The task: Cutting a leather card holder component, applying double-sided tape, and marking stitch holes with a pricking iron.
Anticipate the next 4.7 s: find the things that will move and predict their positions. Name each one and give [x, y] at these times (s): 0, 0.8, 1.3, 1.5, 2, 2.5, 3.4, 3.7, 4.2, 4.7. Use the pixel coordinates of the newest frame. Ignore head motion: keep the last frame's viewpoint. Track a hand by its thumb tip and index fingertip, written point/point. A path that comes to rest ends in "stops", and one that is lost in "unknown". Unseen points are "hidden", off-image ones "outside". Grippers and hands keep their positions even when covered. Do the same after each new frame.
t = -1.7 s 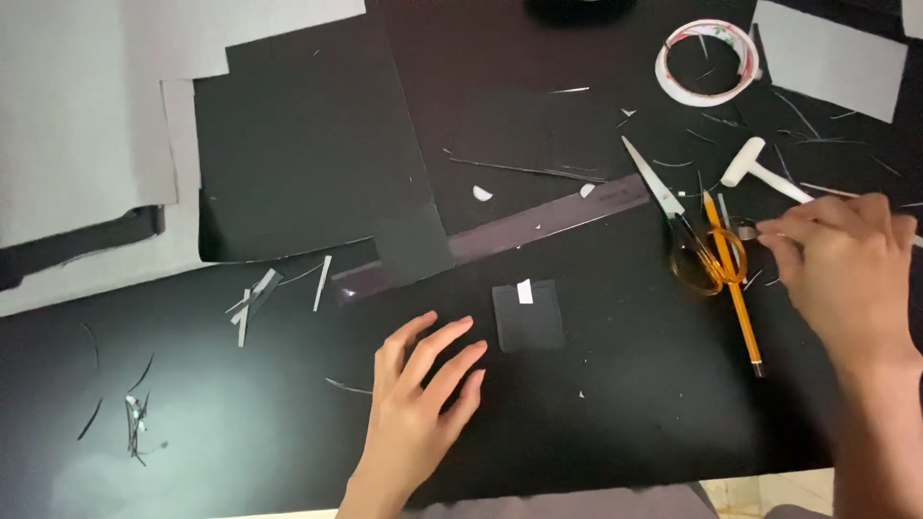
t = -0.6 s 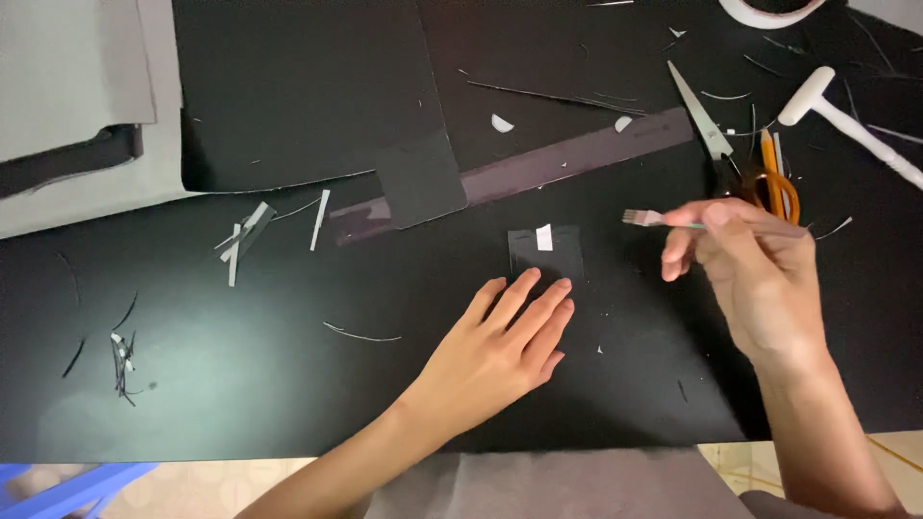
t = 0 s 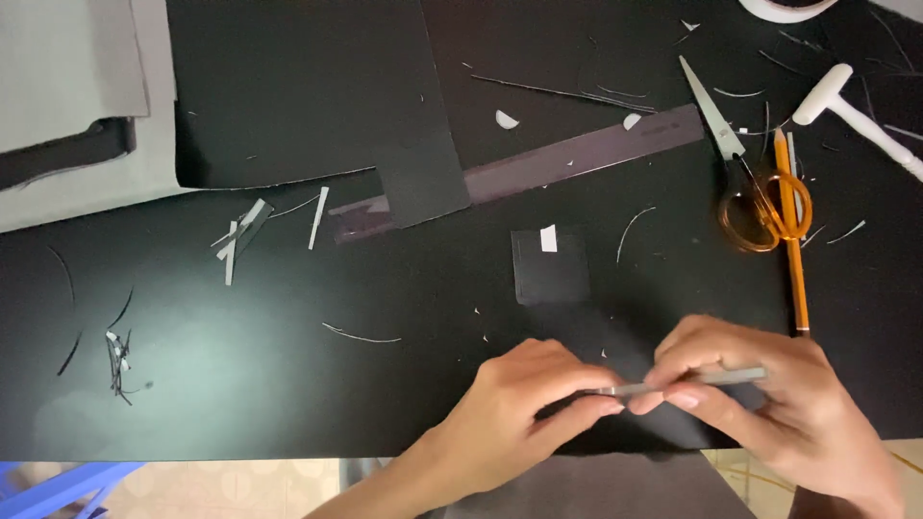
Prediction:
metal pricking iron: [675, 383] [621, 238] [573, 238] [570, 238] [567, 239] [574, 245] [631, 327] [621, 343] [643, 331] [636, 322]
left hand: [612, 406]/[616, 397] [487, 320]/[497, 301] [524, 326]/[519, 288] [521, 329]/[520, 289] [520, 328]/[517, 296] [518, 326]/[518, 299] [513, 321]/[518, 298] [509, 316]/[519, 296] [516, 316]/[521, 281] [522, 310]/[522, 269]
right hand: [675, 389]/[650, 384] [604, 249]/[615, 229] [567, 241]/[572, 231] [562, 243]/[566, 231] [559, 246]/[563, 237] [551, 258]/[549, 243] [593, 312]/[615, 307] [591, 328]/[601, 317] [601, 318]/[624, 310] [597, 312]/[617, 306]

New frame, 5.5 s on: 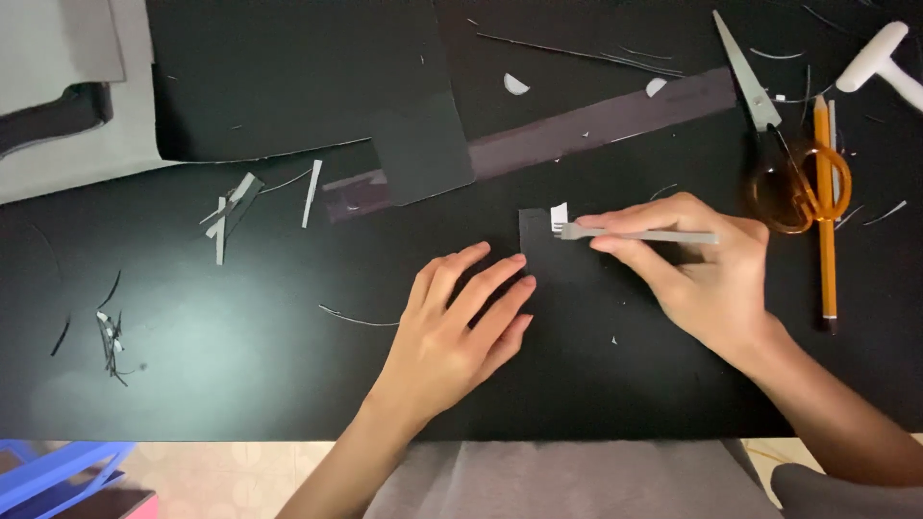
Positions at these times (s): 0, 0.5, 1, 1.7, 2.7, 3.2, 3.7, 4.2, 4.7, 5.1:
metal pricking iron: [636, 234] [600, 224] [601, 221] [607, 226] [612, 234] [602, 243] [635, 195] [612, 227] [608, 231] [609, 240]
left hand: [524, 307]/[527, 285] [527, 311]/[526, 281] [527, 308]/[530, 279] [526, 307]/[530, 273] [525, 307]/[531, 277] [522, 309]/[532, 282] [521, 309]/[534, 284] [516, 300]/[529, 281] [515, 291]/[534, 269] [523, 293]/[534, 275]
right hand: [595, 240]/[605, 228] [567, 237]/[578, 216] [569, 231]/[579, 216] [573, 239]/[585, 224] [576, 253]/[580, 255] [574, 271]/[583, 268] [576, 227]/[593, 219] [553, 240]/[570, 222] [549, 243]/[569, 217] [554, 263]/[561, 220]

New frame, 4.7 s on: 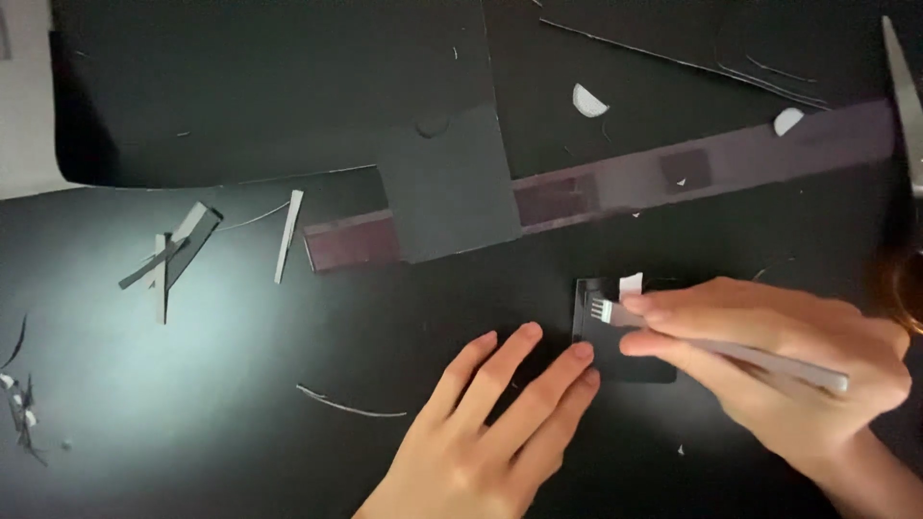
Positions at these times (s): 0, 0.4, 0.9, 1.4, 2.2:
metal pricking iron: [718, 346] [712, 352] [718, 373] [719, 377] [718, 369]
left hand: [562, 413]/[591, 380] [569, 405]/[587, 383] [576, 405]/[585, 387] [578, 400]/[586, 384] [568, 417]/[582, 391]
right hand: [615, 345]/[654, 316] [616, 366]/[636, 312] [628, 401]/[627, 333] [623, 406]/[620, 339] [630, 397]/[620, 345]

